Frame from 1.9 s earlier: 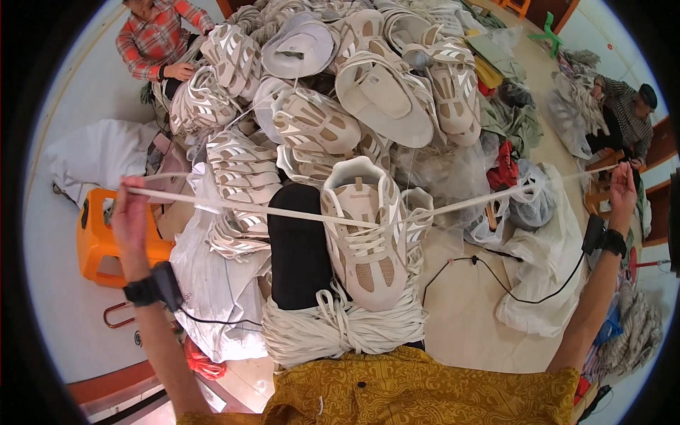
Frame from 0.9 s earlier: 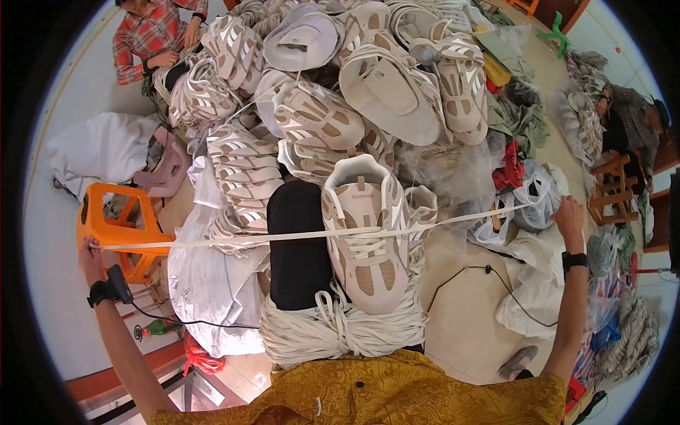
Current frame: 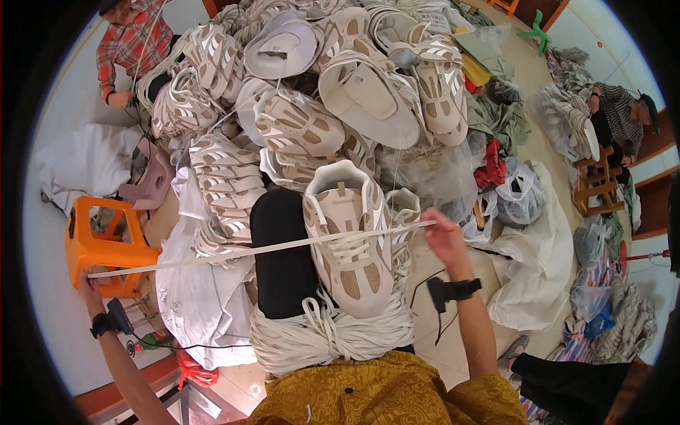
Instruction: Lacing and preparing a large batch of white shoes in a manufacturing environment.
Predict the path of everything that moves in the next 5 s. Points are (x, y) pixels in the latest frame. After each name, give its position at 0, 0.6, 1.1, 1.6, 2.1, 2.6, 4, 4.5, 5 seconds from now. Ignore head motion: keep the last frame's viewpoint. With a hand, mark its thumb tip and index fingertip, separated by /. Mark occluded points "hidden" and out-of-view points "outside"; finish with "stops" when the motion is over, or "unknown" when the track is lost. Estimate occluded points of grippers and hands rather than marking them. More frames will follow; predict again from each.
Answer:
white flat shoelace: (348, 237) (351, 239) (342, 237) (328, 248) (348, 244) (347, 248) (329, 247) (347, 233) (346, 228)
left hand: (79, 271)/(82, 267) (76, 278)/(79, 273) (268, 223)/(273, 218) (317, 241)/(314, 237) (321, 249)/(322, 240) (321, 245)/(316, 241) (275, 277)/(280, 278) (115, 204)/(120, 192) (127, 208)/(132, 205)
right hand: (439, 214)/(430, 209) (595, 184)/(594, 178) (463, 189)/(453, 165) (343, 244)/(336, 241) (364, 240)/(357, 234) (375, 233)/(379, 234) (351, 264)/(355, 248) (531, 145)/(520, 142) (542, 163)/(537, 164)

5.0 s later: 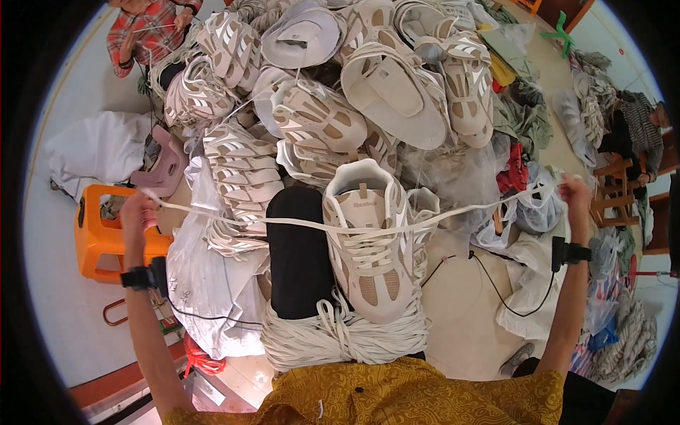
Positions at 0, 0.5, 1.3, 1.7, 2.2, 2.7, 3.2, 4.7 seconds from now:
left hand: (137, 199)/(142, 196) (342, 250)/(347, 240) (333, 258)/(339, 244) (337, 251)/(339, 238) (339, 246)/(338, 240) (345, 233)/(351, 224) (346, 216)/(342, 213) (336, 223)/(332, 214)
right hand: (568, 175)/(562, 175) (397, 244)/(390, 234) (403, 236)/(399, 231) (406, 235)/(403, 218) (429, 211)/(433, 212) (403, 236)/(398, 232) (394, 232)/(398, 227) (404, 239)/(408, 237)

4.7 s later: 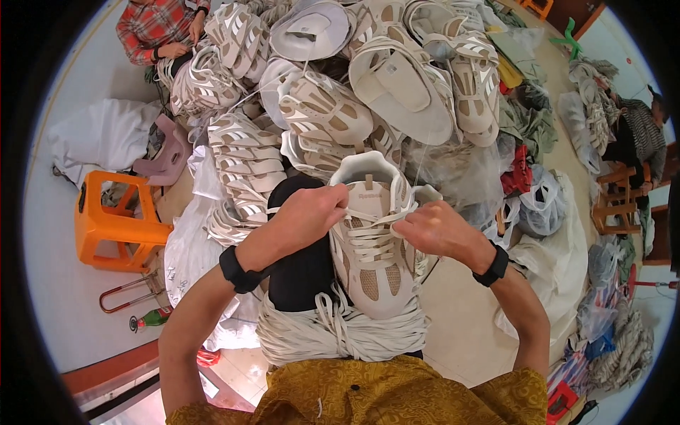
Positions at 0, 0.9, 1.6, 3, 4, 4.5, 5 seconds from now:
white flat shoelace: (372, 233) (368, 228) (355, 35) (368, 239) (378, 238) (371, 240) (369, 242)
left hand: (342, 212)/(339, 203) (311, 209)/(311, 206) (528, 209)/(523, 196) (116, 169)/(128, 165) (366, 217)/(368, 210) (354, 223)/(356, 220) (352, 224)/(354, 223)
right hand: (409, 233)/(413, 231) (422, 226)/(417, 215) unknown

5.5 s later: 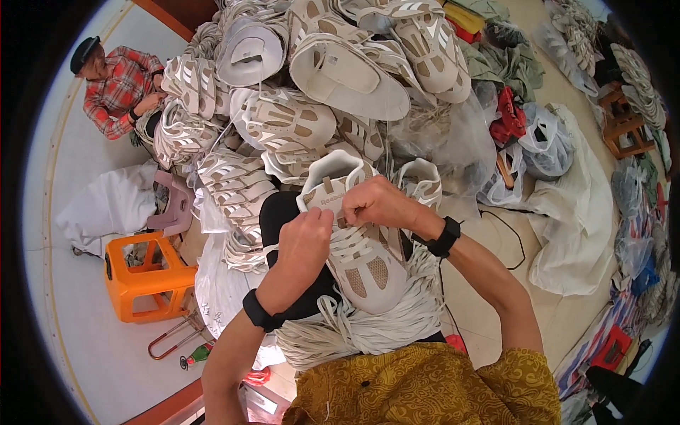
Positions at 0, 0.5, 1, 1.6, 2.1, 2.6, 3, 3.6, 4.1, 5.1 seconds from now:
left hand: (324, 226)/(324, 225) (331, 226)/(331, 225) (338, 221)/(341, 215) (342, 228)/(344, 219) (342, 238)/(343, 230) (341, 239)/(339, 224) (341, 219)/(340, 217) stops
right hand: (354, 218)/(356, 216) (353, 219)/(353, 216) (354, 216)/(350, 206) (354, 214)/(345, 198) (342, 218)/(330, 204) (373, 209)/(362, 199) (369, 218)/(372, 216) (365, 221)/(367, 220) (366, 217)/(373, 216) (370, 216)/(368, 215)

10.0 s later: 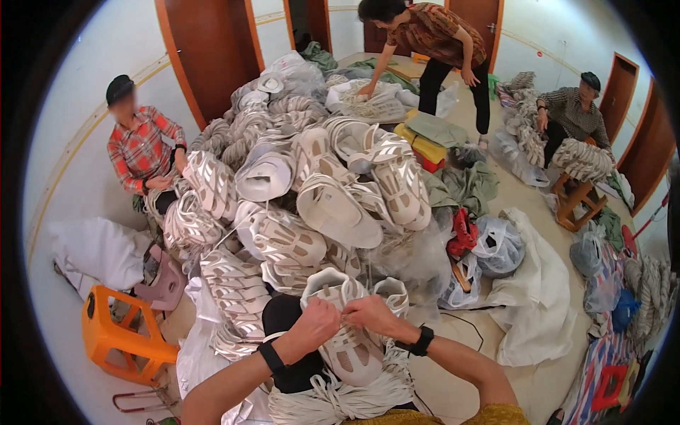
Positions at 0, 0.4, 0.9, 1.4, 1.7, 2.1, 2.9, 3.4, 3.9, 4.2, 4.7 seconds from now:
white flat shoelace: (344, 335) (334, 314) (338, 318) (337, 318) (337, 318) (338, 317) (342, 319) (340, 318) (336, 317) (336, 331) (339, 318)
left hand: (328, 321)/(324, 319) (167, 300)/(169, 295) (210, 322)/(211, 307) (293, 323)/(291, 320) (290, 319)/(286, 317) (291, 316)/(287, 314) (326, 318)/(321, 316) (322, 314)/(320, 312) (312, 310)/(313, 305) (312, 310)/(311, 307) (321, 312)/(317, 309)
right hand: (348, 317)/(346, 314) (449, 227)/(449, 231) (445, 262)/(441, 251) (354, 305)/(354, 305) (372, 288)/(375, 287) (401, 276)/(402, 276) (384, 274)/(382, 273) (392, 274)/(387, 270) (375, 283)/(371, 284) (328, 319)/(326, 317) (365, 301)/(359, 295)

